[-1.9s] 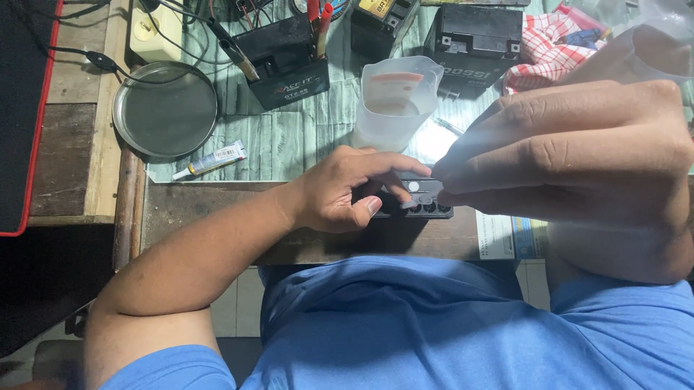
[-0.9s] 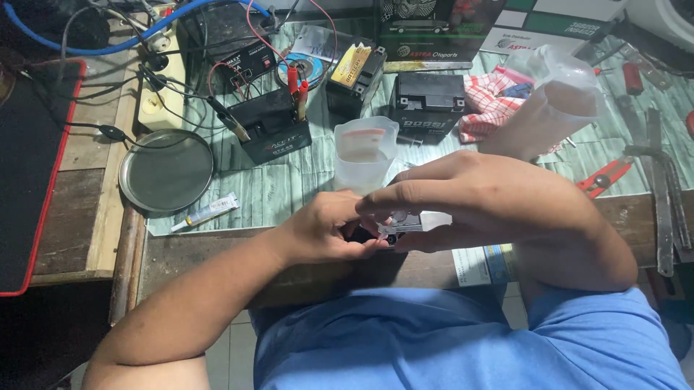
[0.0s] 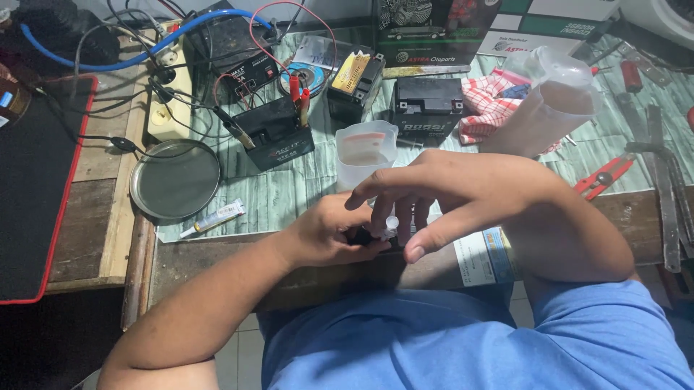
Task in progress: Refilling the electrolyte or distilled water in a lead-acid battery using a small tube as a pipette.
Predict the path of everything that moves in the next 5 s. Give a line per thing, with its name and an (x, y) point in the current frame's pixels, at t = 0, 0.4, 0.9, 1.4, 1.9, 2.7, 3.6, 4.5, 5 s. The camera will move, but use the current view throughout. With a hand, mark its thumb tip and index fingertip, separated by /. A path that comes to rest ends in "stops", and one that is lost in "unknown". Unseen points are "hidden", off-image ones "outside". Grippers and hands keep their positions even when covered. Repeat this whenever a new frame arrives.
small clear plastic syringe: (389, 229) (387, 225) (388, 231) (388, 230) (387, 232) (390, 234) (391, 234) (387, 233) (456, 165)
left hand: (384, 244)/(376, 237) (381, 247)/(371, 231) (382, 250)/(378, 230) (383, 247)/(374, 239) (382, 250)/(377, 237) (383, 250)/(377, 243) (378, 250)/(379, 237) (363, 243)/(364, 213) (350, 231)/(353, 218)
right hand: (410, 256)/(358, 211) (388, 187)/(344, 213) (390, 209)/(347, 218) (393, 211)/(347, 216) (392, 219)/(347, 219) (393, 218)/(352, 219) (393, 221)/(353, 226) (393, 214)/(352, 217) (549, 94)/(446, 120)

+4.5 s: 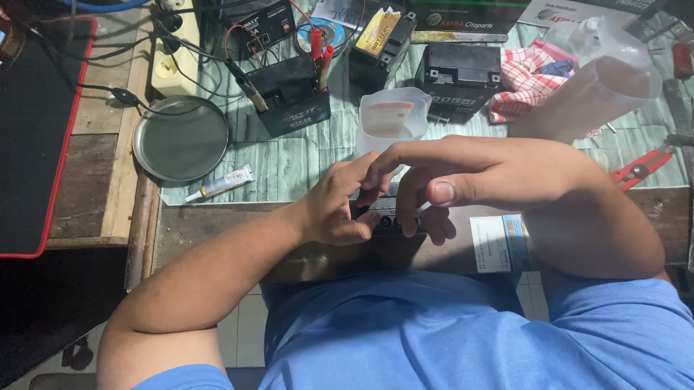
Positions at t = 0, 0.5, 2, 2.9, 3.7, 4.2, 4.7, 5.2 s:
small clear plastic syringe: (419, 214) (516, 142) (418, 109) (415, 113) (416, 171) (417, 212) (421, 208) (424, 204)
left hand: (384, 223)/(386, 190) (370, 208)/(373, 194) (361, 213)/(368, 199) (362, 212)/(369, 200) (370, 209)/(374, 199) (370, 214)/(372, 200) (378, 217)/(376, 206) (399, 226)/(397, 210)
right hand: (433, 195)/(377, 194) (679, 56)/(505, 89) (439, 94)/(411, 84) (433, 100)/(419, 96) (450, 211)/(421, 205) (420, 220)/(410, 212) (420, 233)/(399, 234) (410, 226)/(391, 219)

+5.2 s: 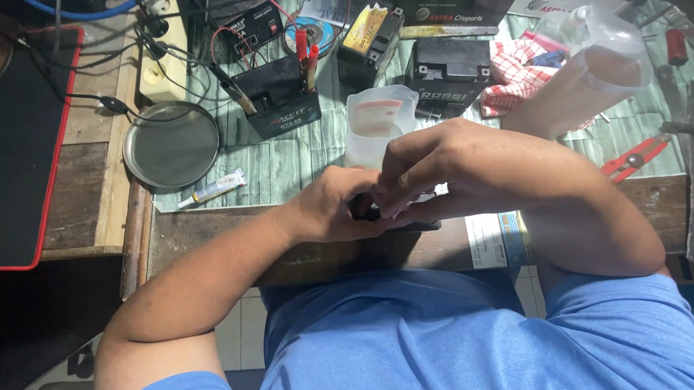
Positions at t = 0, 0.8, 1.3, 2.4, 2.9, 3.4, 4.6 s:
left hand: (392, 225)/(389, 208) (397, 224)/(385, 210) (395, 227)/(385, 206) (394, 228)/(396, 195) (391, 225)/(380, 211) stops
right hand: (399, 225)/(381, 219) (426, 207)/(421, 208) (420, 216)/(424, 182) (462, 129)/(385, 177) (426, 167)/(374, 208) (422, 189)/(374, 215) (427, 198)/(377, 213)

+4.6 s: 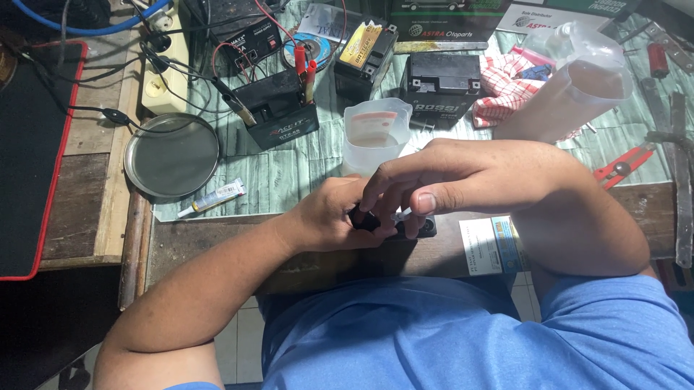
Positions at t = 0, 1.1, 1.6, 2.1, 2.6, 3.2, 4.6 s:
small clear plastic syringe: (402, 216) (403, 215) (404, 216) (404, 216) (404, 216) (405, 218) (413, 225)
left hand: (388, 229)/(381, 221) (388, 233)/(384, 223) (388, 234)/(385, 224) (389, 232)/(384, 222) (389, 233)/(388, 218) (384, 234)/(377, 211) (373, 220)/(370, 217)
right hand: (420, 204)/(374, 220) (420, 205)/(372, 217) (421, 206)/(373, 217) (421, 205)/(374, 219) (419, 207)/(373, 218) (423, 211)/(370, 219) (434, 220)/(381, 227)

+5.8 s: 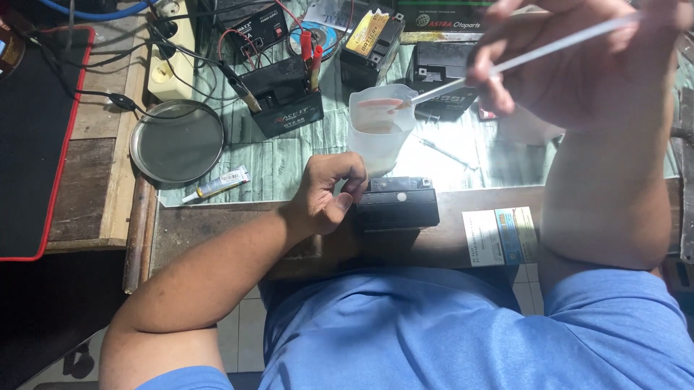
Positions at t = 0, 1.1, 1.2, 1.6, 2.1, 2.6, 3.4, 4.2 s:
small clear plastic syringe: (472, 79) (406, 112) (406, 113) (402, 114) (420, 92) (462, 137) hidden hidden
right hand: (662, 4)/(508, 10) (437, 99)/(393, 81) (434, 98)/(393, 81) (424, 102)/(400, 90) (444, 82)/(428, 63) (488, 131)/(472, 112) (400, 219)/(381, 210) (405, 213)/(387, 208)

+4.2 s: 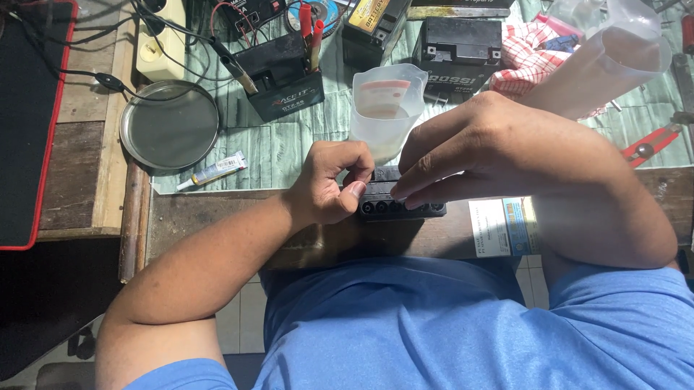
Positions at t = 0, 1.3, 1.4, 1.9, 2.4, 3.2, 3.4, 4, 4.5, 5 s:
left hand: (360, 188)/(358, 185) (399, 208)/(394, 186) (399, 207)/(393, 185) (387, 197)/(393, 182) (399, 212)/(396, 184) (399, 203)/(392, 186) (398, 205)/(393, 187) (400, 211)/(396, 182) (393, 208)/(396, 195) (391, 209)/(392, 191)
right hand: (413, 205)/(393, 200) (407, 200)/(396, 192) (409, 201)/(398, 195) (408, 203)/(401, 192) (405, 203)/(402, 194) (433, 187)/(427, 191) (442, 170)/(447, 170) (447, 166)/(388, 166) (431, 148)/(374, 191) (428, 158)/(380, 191)

